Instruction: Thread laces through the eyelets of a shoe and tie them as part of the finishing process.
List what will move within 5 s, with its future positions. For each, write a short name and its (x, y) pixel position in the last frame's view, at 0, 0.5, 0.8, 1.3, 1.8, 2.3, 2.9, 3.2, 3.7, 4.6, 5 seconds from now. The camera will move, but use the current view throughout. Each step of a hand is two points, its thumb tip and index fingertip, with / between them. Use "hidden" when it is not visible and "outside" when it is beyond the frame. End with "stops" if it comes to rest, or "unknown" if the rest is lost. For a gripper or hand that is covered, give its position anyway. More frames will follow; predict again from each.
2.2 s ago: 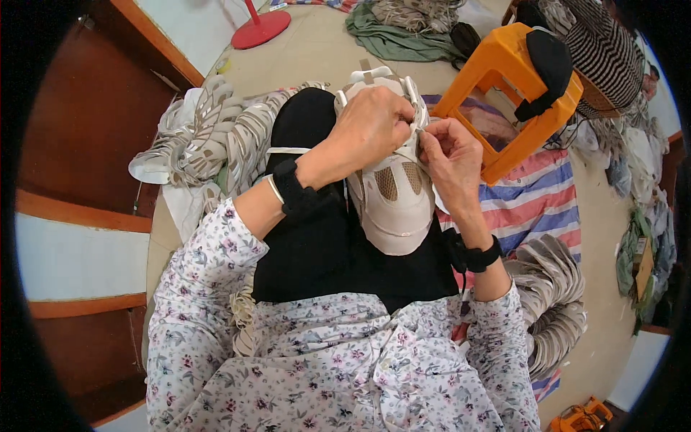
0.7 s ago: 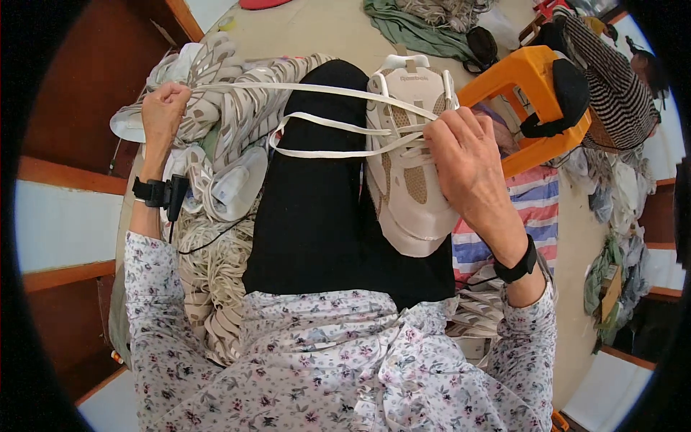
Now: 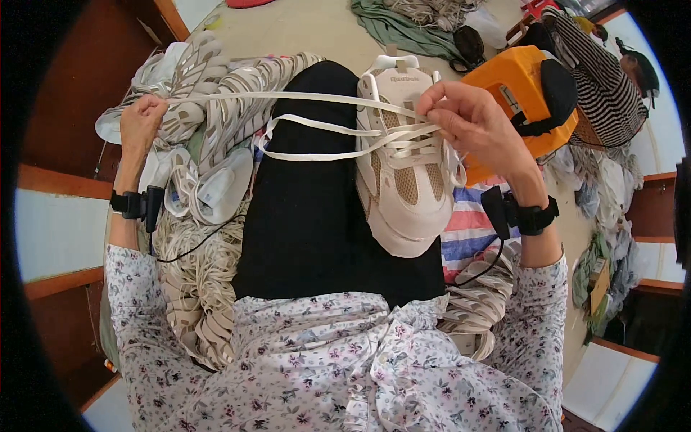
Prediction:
flat white shoelace: (397, 134) (399, 132) (412, 131) (407, 132) (403, 128) (404, 130) (398, 131) (401, 130) stops
left hand: (164, 104)/(164, 108) (237, 102)/(248, 84) (392, 142)/(392, 134) (384, 141)/(372, 145) (364, 122)/(357, 114) (375, 145)/(362, 163) (334, 136)/(326, 136) (349, 114)/(348, 103) (366, 99)/(362, 93) (340, 118)/(340, 101) (375, 136)/(374, 124)
right hand: (432, 122)/(424, 124) (436, 108)/(428, 111) (440, 109)/(429, 111) (431, 109)/(421, 109) (442, 110)/(434, 109) (446, 112)/(437, 115) (440, 117)/(436, 113) (449, 117)/(442, 118) (450, 118)/(442, 116) (432, 121)/(431, 115) (435, 117)/(435, 117)

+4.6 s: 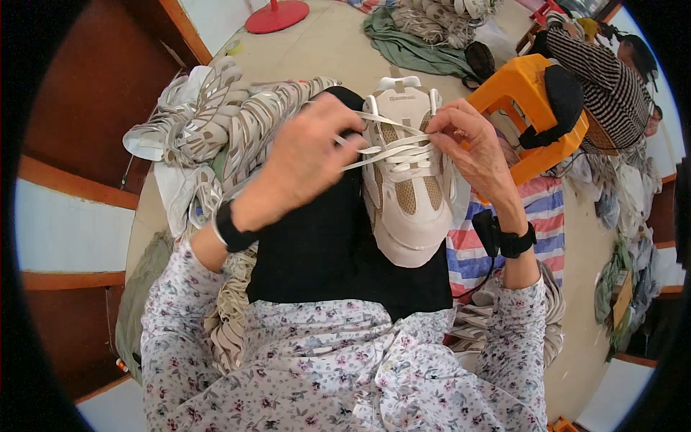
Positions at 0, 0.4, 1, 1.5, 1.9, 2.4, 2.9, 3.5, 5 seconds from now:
left hand: (347, 138)/(346, 122) (380, 154)/(378, 142) (392, 124)/(380, 122) (369, 144)/(357, 147) (368, 147)/(380, 142) (382, 119)/(380, 112) (370, 126)/(360, 123) (320, 140)/(309, 145) (327, 108)/(334, 113)
right hand: (435, 137)/(433, 132) (437, 133)/(437, 133) (440, 122)/(437, 125) (504, 114)/(496, 107) (601, 166)/(608, 155) (432, 151)/(433, 137) (431, 139)/(439, 147) (456, 126)/(453, 139) (522, 174)/(517, 171)

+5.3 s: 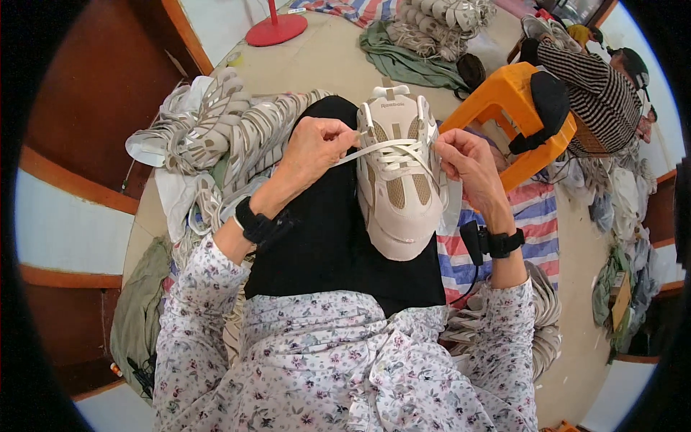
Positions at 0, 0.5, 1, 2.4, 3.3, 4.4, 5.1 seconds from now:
flat white shoelace: (397, 148) (399, 152) (393, 157) (402, 166) (395, 168) (394, 151) (398, 148)
left hand: (356, 135)/(354, 146) (360, 146)/(356, 156) (369, 145)/(361, 155) (413, 132)/(419, 126) (413, 138)/(413, 135) (237, 120)/(235, 120) (135, 146)/(133, 147)
right hand: (439, 141)/(438, 148) (437, 133)/(439, 131) (390, 133)/(390, 130) (440, 143)/(441, 144) (430, 155)/(436, 151) (422, 146)/(418, 140) (432, 139)/(427, 130)

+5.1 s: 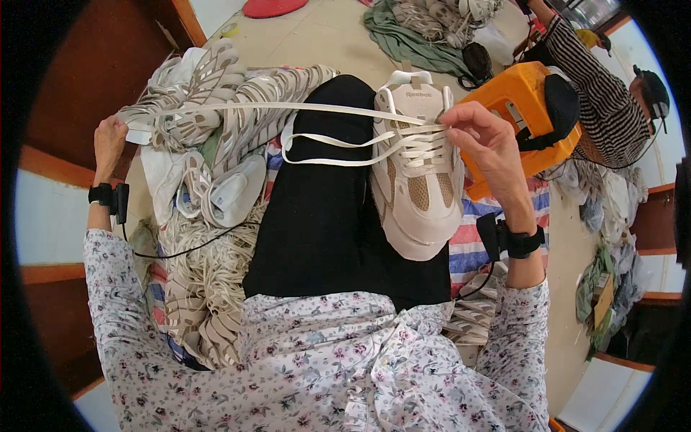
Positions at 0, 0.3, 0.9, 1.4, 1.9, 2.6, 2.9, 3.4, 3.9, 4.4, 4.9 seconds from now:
flat white shoelace: (410, 135) (412, 135) (415, 135) (412, 136) (413, 146) (402, 137) (409, 138) (408, 135) (405, 120) (414, 138) (412, 139)
left hand: (121, 123)/(119, 124) (206, 90)/(210, 84) (368, 141)/(363, 154) (375, 118)/(394, 105) (440, 119)/(435, 125) (180, 47)/(189, 44) (148, 98)/(152, 91) (102, 132)/(108, 121) (88, 138)/(91, 125) (289, 126)/(297, 134) (293, 135)/(303, 144)
right hand: (451, 131)/(446, 121) (447, 131)/(447, 126) (465, 117)/(460, 115) (605, 150)/(604, 143) (607, 121)/(600, 115) (420, 128)/(423, 126) (531, 109)/(521, 100) (597, 207)/(599, 201) (593, 202)/(592, 191) (449, 127)/(448, 123) (445, 127)/(448, 125)

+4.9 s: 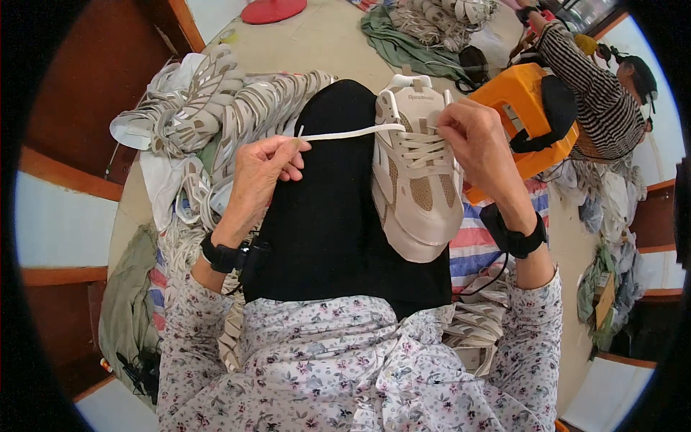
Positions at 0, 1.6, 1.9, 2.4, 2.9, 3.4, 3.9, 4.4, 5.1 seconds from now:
flat white shoelace: (417, 144) (415, 141) (413, 142) (405, 140) (372, 131) (407, 141) (433, 148) (439, 148) (441, 151)
left hand: (296, 140)/(306, 150) (295, 144)/(307, 153) (292, 144)/(304, 153) (292, 144)/(303, 153) (320, 129)/(329, 145) (394, 169)/(390, 189) (393, 122)/(390, 125) (395, 126)/(387, 127) (400, 120)/(388, 116)
right hand: (450, 131)/(453, 129) (430, 122)/(430, 122) (437, 122)/(432, 115) (422, 124)/(415, 114) (400, 152)/(389, 130) (430, 163)/(422, 148) (358, 310)/(360, 295) (349, 401)/(349, 383) (346, 386)/(360, 374)

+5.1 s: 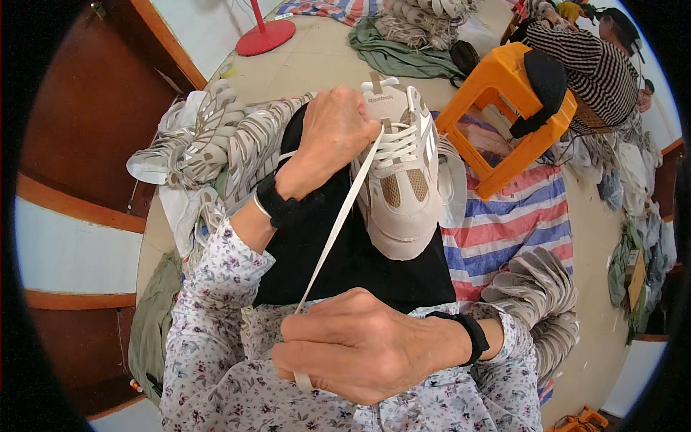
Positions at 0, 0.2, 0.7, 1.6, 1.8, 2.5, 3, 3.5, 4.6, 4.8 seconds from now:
left hand: (369, 124)/(359, 123) (379, 122)/(373, 126) (386, 116)/(379, 125) (378, 132)/(374, 127) (347, 121)/(346, 113) (166, 157)/(165, 150) (278, 122)/(285, 107) (344, 136)/(342, 129) (371, 131)/(361, 128) (371, 129)/(365, 124)
right hand: (301, 371)/(311, 358) (305, 367)/(313, 355) (428, 123)/(423, 117) (429, 126)/(421, 113) (438, 116)/(434, 110) (477, 99)/(477, 94) (536, 105)/(536, 99) (487, 139)/(484, 130) (425, 115)/(425, 111) (427, 108)/(425, 106)

